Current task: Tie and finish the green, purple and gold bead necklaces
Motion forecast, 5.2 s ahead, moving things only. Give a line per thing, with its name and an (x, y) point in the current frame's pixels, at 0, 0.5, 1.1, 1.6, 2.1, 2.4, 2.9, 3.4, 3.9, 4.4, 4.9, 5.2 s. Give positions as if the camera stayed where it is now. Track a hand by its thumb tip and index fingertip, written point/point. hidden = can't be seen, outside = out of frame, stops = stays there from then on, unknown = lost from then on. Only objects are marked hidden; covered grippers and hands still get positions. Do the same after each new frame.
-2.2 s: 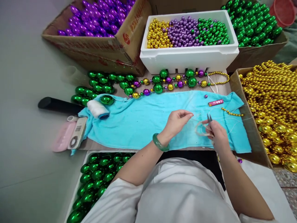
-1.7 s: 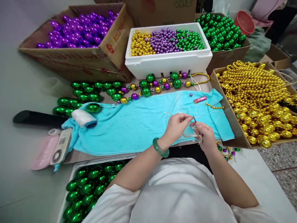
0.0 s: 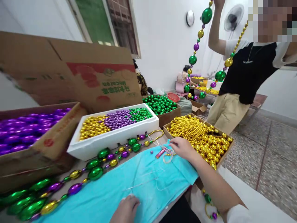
green, purple and gold bead necklace: (200, 77) (200, 77) (200, 77) (140, 169) (144, 170) (141, 171) (138, 188) (146, 191) (147, 193) (141, 198) (142, 194) (142, 192)
left hand: (138, 202)/(141, 207) (106, 188)/(111, 181) (61, 118)/(59, 106) (90, 122)/(102, 120) (96, 126)/(101, 130) (82, 140)/(83, 144) (111, 158)/(116, 161) (133, 165)/(135, 166) (136, 167)/(134, 173) (123, 172)/(123, 175) (128, 187)/(132, 190) (125, 196)/(134, 192)
right hand: (169, 145)/(168, 144) (174, 126)/(172, 124) (111, 116)/(114, 112) (135, 130)/(141, 132) (147, 129)/(150, 131) (143, 135)/(144, 137) (114, 170)/(116, 171) (129, 165)/(133, 165) (125, 167)/(126, 167) (126, 179)/(124, 180) (130, 171)/(130, 175) (125, 180)/(127, 188)

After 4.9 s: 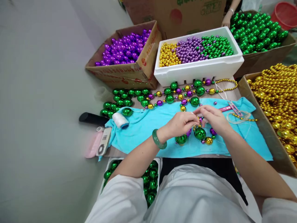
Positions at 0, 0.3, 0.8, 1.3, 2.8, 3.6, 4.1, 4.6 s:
left hand: (197, 124)/(198, 127) (189, 125)/(195, 126) (190, 125)/(195, 123) (191, 123)/(197, 121) (194, 111)/(190, 114) (192, 107)/(189, 111) (196, 114)/(192, 117) (198, 123)/(198, 125)
right hand: (200, 111)/(198, 113) (193, 115)/(192, 121) (192, 116)/(192, 118) (195, 119)/(193, 119) (207, 111)/(207, 115) (206, 114)/(208, 116) (204, 115)/(206, 117) (208, 116)/(210, 119)

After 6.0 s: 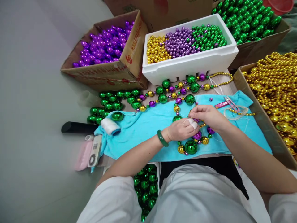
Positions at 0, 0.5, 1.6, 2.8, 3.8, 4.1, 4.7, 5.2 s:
green, purple and gold bead necklace: (194, 135) (194, 134) (192, 128) (192, 131) (193, 132) (185, 138) (185, 143) (196, 142)
left hand: (196, 128)/(198, 128) (195, 126)/(198, 126) (197, 119)/(200, 121) (192, 126)/(200, 122) (187, 115)/(191, 114) (177, 94)/(182, 93) unknown
right hand: (190, 115)/(191, 116) (189, 114)/(193, 116) (205, 120)/(207, 123) (198, 128)/(196, 125) (192, 118)/(197, 119) (193, 69)/(208, 72) unknown

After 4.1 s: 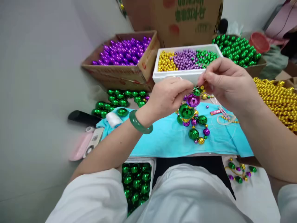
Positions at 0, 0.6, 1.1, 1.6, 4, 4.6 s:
green, purple and gold bead necklace: (192, 118) (194, 116) (195, 132) (192, 126) outside outside
left hand: (190, 90)/(192, 92) (193, 60)/(195, 72) (201, 127)/(201, 130) (209, 135)/(210, 138) (271, 31)/(254, 56) unknown
right hand: (203, 77)/(210, 79) (214, 47)/(226, 45) (201, 115)/(205, 115) (211, 128)/(214, 129) unknown

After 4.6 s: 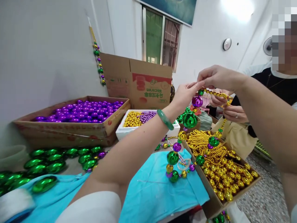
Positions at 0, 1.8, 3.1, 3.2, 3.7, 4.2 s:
green, purple and gold bead necklace: (187, 130) (90, 147) (145, 184) (145, 184) (143, 181) (140, 184)
left hand: (208, 82)/(206, 90) (80, 52)/(97, 65) (167, 172)/(166, 175) (166, 173)/(165, 177) (164, 200)/(167, 199) (163, 204)/(169, 203)
right hand: (197, 87)/(200, 88) (117, 99)/(118, 98) (166, 174)/(165, 173) (166, 175)/(166, 177) (165, 180)/(167, 182) (167, 184)/(167, 187)

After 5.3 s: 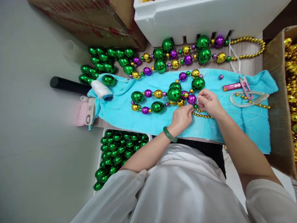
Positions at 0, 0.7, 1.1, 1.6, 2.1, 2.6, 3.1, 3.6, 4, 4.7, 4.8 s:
green, purple and gold bead necklace: (172, 96) (171, 94) (170, 94) (171, 96) (171, 95) (172, 95) (170, 101) (169, 101) (168, 97) stops
left hand: (192, 111)/(194, 113) (192, 111)/(194, 112) (193, 110)/(194, 112) (196, 108)/(197, 110) (199, 105)/(197, 112) (200, 113)/(199, 118) (197, 124)/(199, 127) (195, 125)/(195, 128) (195, 120)/(194, 124) stops
right hand: (195, 97)/(201, 98) (199, 95)/(205, 97) (200, 94)/(206, 95) (199, 94)/(205, 95) (198, 98)/(200, 101) (201, 95)/(207, 97) (189, 117)/(186, 113) (187, 113)/(188, 108) (191, 117)/(190, 113) (198, 114)/(197, 111) (196, 120)/(193, 117)

